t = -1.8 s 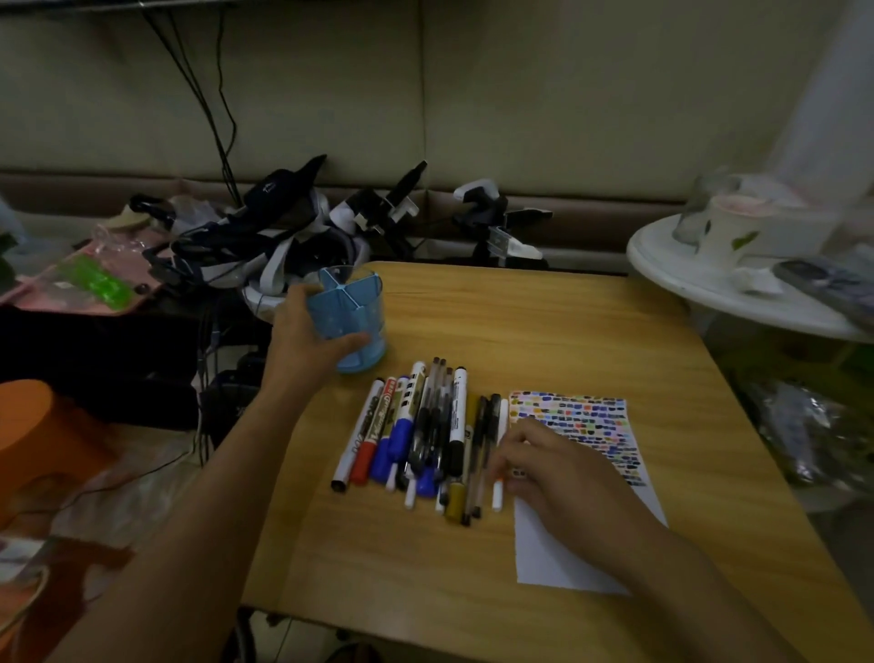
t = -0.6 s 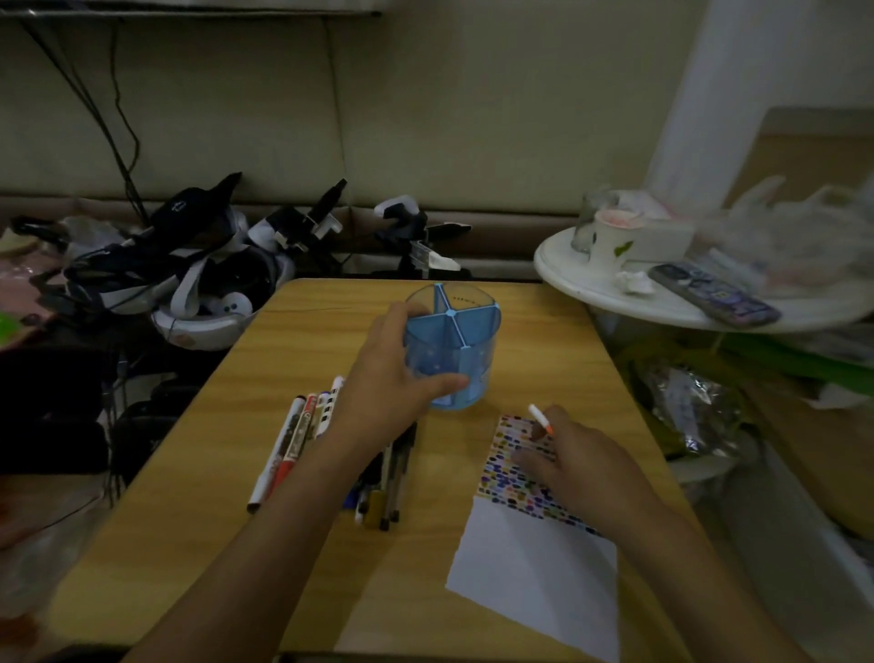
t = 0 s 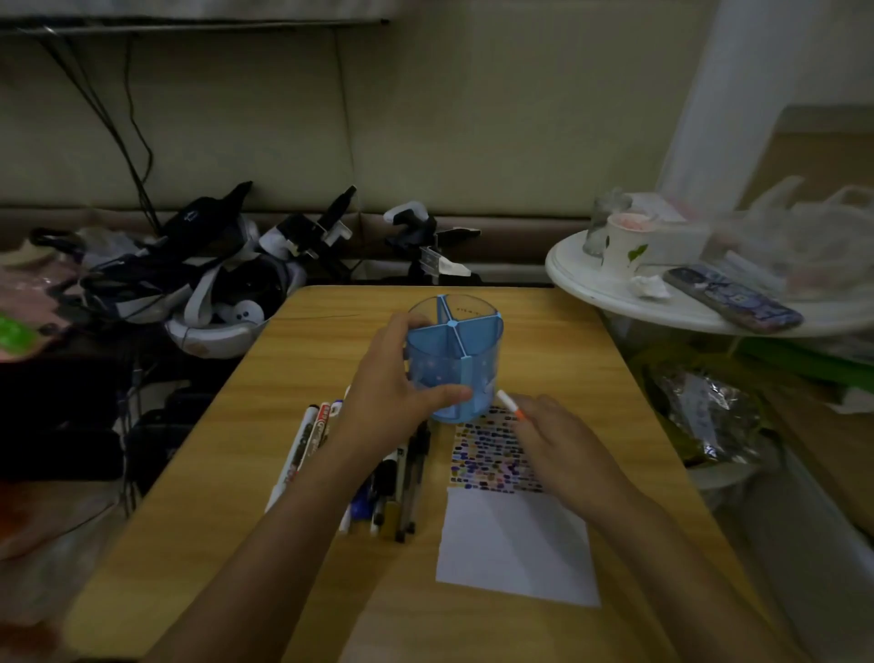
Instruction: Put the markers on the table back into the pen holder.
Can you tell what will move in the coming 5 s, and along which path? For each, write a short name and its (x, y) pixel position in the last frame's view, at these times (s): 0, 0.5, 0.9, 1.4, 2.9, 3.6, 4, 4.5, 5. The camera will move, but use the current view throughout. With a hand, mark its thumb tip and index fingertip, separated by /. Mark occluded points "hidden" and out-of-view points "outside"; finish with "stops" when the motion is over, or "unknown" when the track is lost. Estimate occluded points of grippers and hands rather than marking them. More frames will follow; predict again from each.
blue pen holder: (455, 358) (494, 395) (488, 398) stops
thin white marker with orange band: (512, 406) (535, 334) (530, 352) (537, 350) (518, 388) stops
black gel pen: (417, 478) (417, 478) (417, 478) (417, 478) (417, 478) (432, 461) (440, 455) (498, 409) (554, 327)
left hand: (468, 391)/(435, 326) (509, 428)/(481, 360) (505, 434)/(475, 356) (412, 403)/(415, 344) (406, 380)/(443, 359) (410, 382)/(444, 358) (410, 383)/(444, 358) (413, 381)/(447, 353) (419, 386)/(458, 359)
right hand: (513, 413)/(496, 413) (542, 361)/(535, 314) (540, 381)/(507, 322) (525, 351)/(501, 349) (425, 490)/(403, 474) (422, 486)/(437, 483) (432, 479)/(429, 483) (483, 450)/(496, 357) (538, 337)/(526, 325)

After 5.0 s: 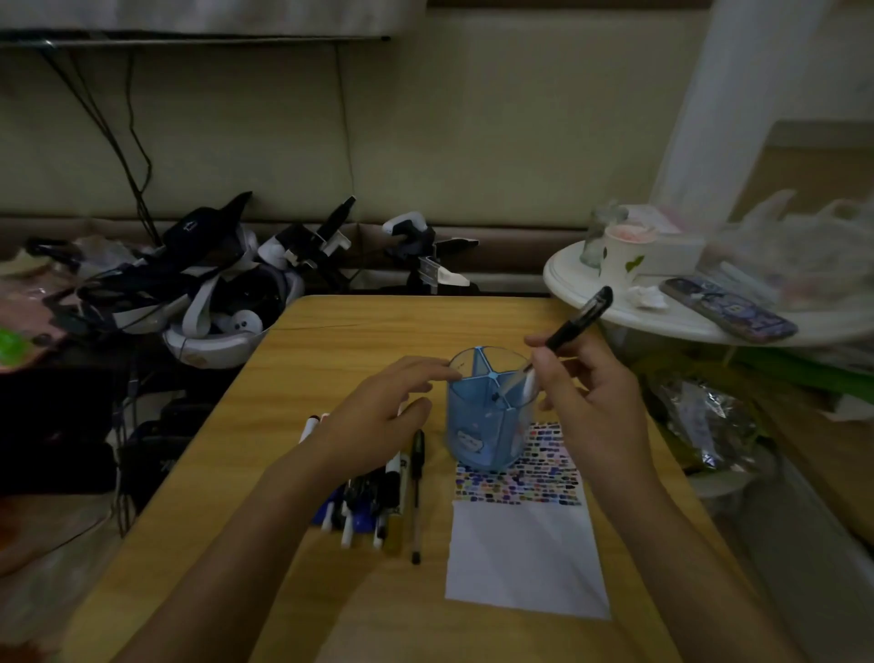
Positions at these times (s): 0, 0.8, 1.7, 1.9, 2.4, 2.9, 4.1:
black gel pen: (557, 339) (506, 393) stops
black gel pen: (417, 495) (417, 495) (417, 495) (424, 494) (434, 500) (458, 508) (514, 392)
right hand: (541, 348)/(529, 336) (514, 386)/(501, 344) (414, 505)/(406, 502) (406, 510)/(427, 511) (421, 502)/(434, 503) (433, 488)/(438, 490) (516, 376)/(511, 355)

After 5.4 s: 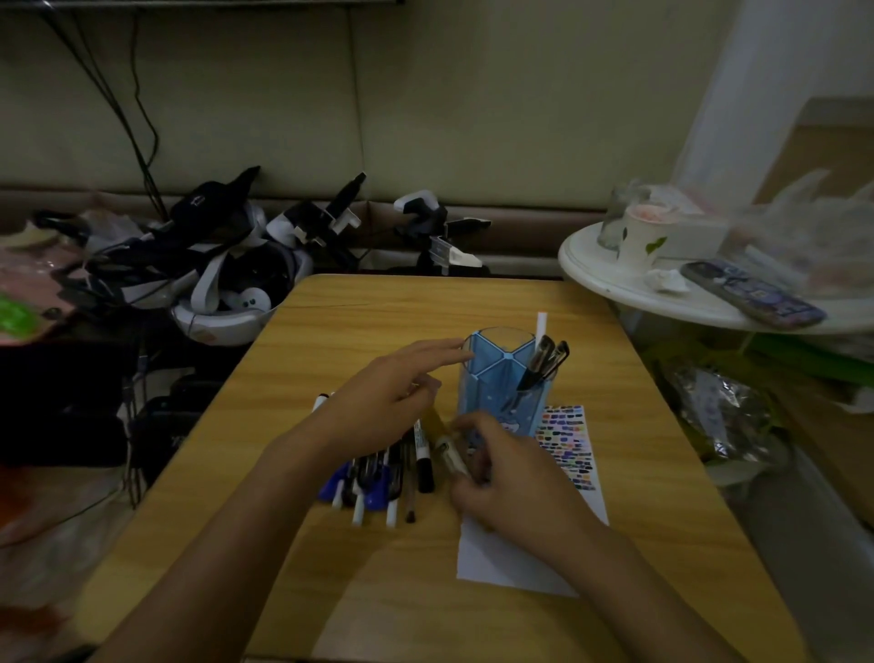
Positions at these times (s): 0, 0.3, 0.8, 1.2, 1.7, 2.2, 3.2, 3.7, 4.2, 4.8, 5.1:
thick yellow marker: (449, 452) (468, 459) (509, 393) (581, 327) (547, 352) (538, 362) stops
white marker with black cap: (422, 451) (422, 451) (422, 451) (422, 451) (422, 451) (422, 451) (448, 444) (470, 419) (554, 352) (543, 354) (526, 361)
left hand: (432, 384)/(475, 348) (441, 373)/(474, 345) (456, 367)/(472, 336) (461, 371)/(473, 334) (462, 376)/(480, 361) (451, 375)/(481, 359) (438, 378)/(472, 350) stops
right hand: (445, 475)/(445, 423) (465, 475)/(460, 445) (500, 393)/(502, 378) (565, 345)/(638, 264) (541, 352)/(556, 288) (541, 368)/(542, 316) (441, 475)/(434, 444) (463, 429)/(450, 415) (570, 336)/(560, 334) (540, 341)/(548, 334) (519, 358)/(521, 344)

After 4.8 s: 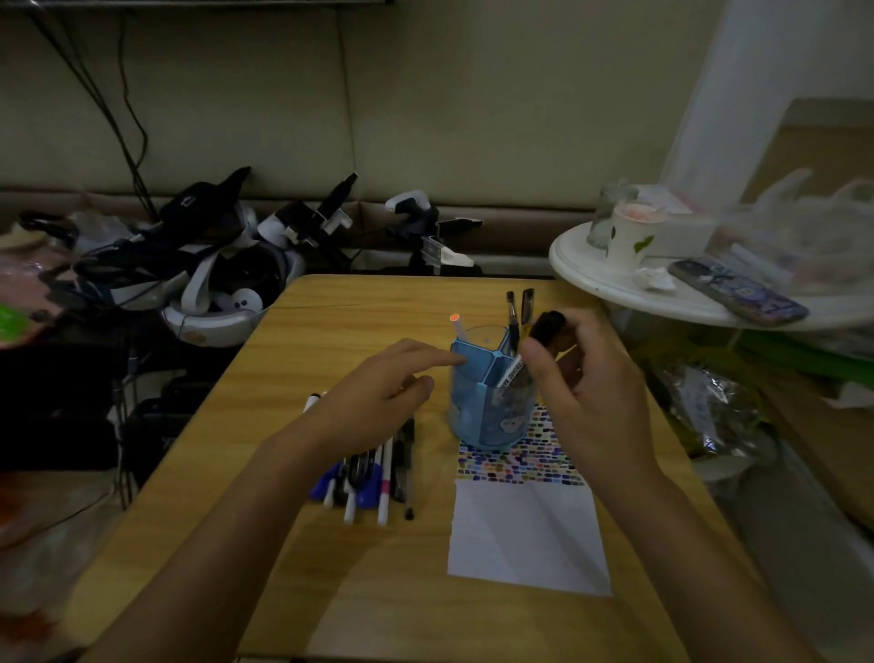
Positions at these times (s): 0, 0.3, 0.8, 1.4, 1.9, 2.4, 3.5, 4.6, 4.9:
white marker with black cap: (529, 351) (513, 358) (508, 357) (482, 342) stops
black gel pen: (408, 469) (408, 469) (408, 469) (408, 469) (414, 443) (428, 439) (496, 445) (576, 323) (551, 332)
right hand: (527, 339)/(535, 332) (507, 356)/(509, 342) (510, 369)/(518, 347) (425, 475)/(404, 466) (402, 503)/(410, 494) (424, 468)/(420, 472) (479, 430)/(472, 391) (573, 327)/(580, 309) (542, 349)/(574, 278)

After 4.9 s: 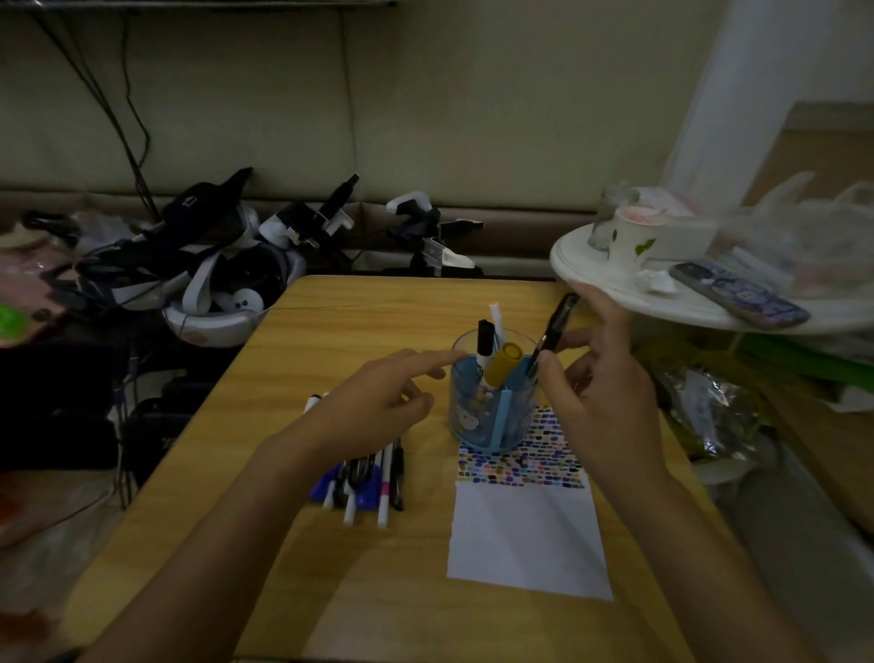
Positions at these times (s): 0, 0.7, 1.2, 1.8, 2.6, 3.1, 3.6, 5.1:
black gel pen: (397, 474) (397, 474) (411, 458) (429, 463) (409, 530) (419, 508) (564, 337) (520, 367)
left hand: (431, 391)/(468, 343) (418, 383)/(459, 340) (412, 384)/(459, 343) (416, 383)/(457, 340) (415, 384)/(459, 339) (417, 384)/(459, 340) (424, 386)/(463, 339) (413, 383)/(460, 341)
right hand: (543, 352)/(575, 281) (475, 413)/(478, 408) (412, 498)/(408, 489) (411, 490)/(428, 472) (402, 568)/(385, 530) (415, 529)/(396, 513) (564, 334)/(581, 327) (403, 518)/(372, 508)

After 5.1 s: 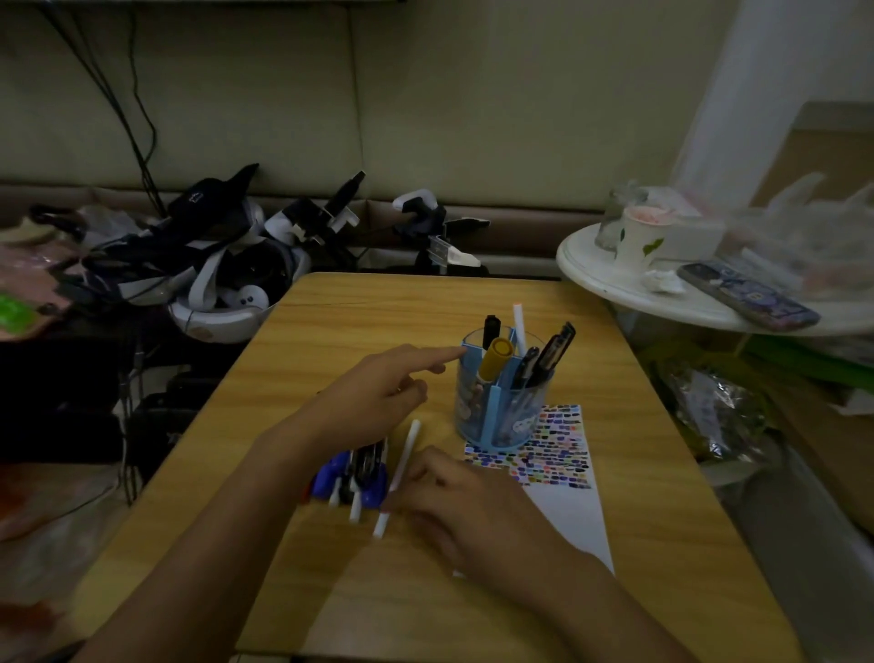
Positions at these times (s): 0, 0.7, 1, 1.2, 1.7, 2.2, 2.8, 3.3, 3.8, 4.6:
blue pen holder: (501, 394) (501, 394) (505, 383) (503, 374) (500, 393) stops
thin white marker with pink band: (397, 477) (420, 476) (446, 435) (482, 421) (534, 402) (561, 391) (576, 389) (565, 354) (529, 371) (537, 381)
left hand: (420, 381)/(468, 339) (457, 381)/(468, 326) (484, 371)/(478, 315) (482, 363)/(481, 320) (493, 355)/(487, 327) (483, 352)/(471, 304) (456, 344)/(454, 319) (464, 359)/(471, 335) (459, 366)/(470, 329) (399, 353)/(420, 332)
right hand: (409, 516)/(378, 506) (408, 515)/(385, 518) (440, 437)/(438, 435) (483, 406)/(481, 400) (553, 368)/(551, 359) (587, 345)/(589, 334) (602, 336)/(599, 324) (615, 321)/(610, 307) (559, 334)/(564, 318) (403, 477)/(410, 452)

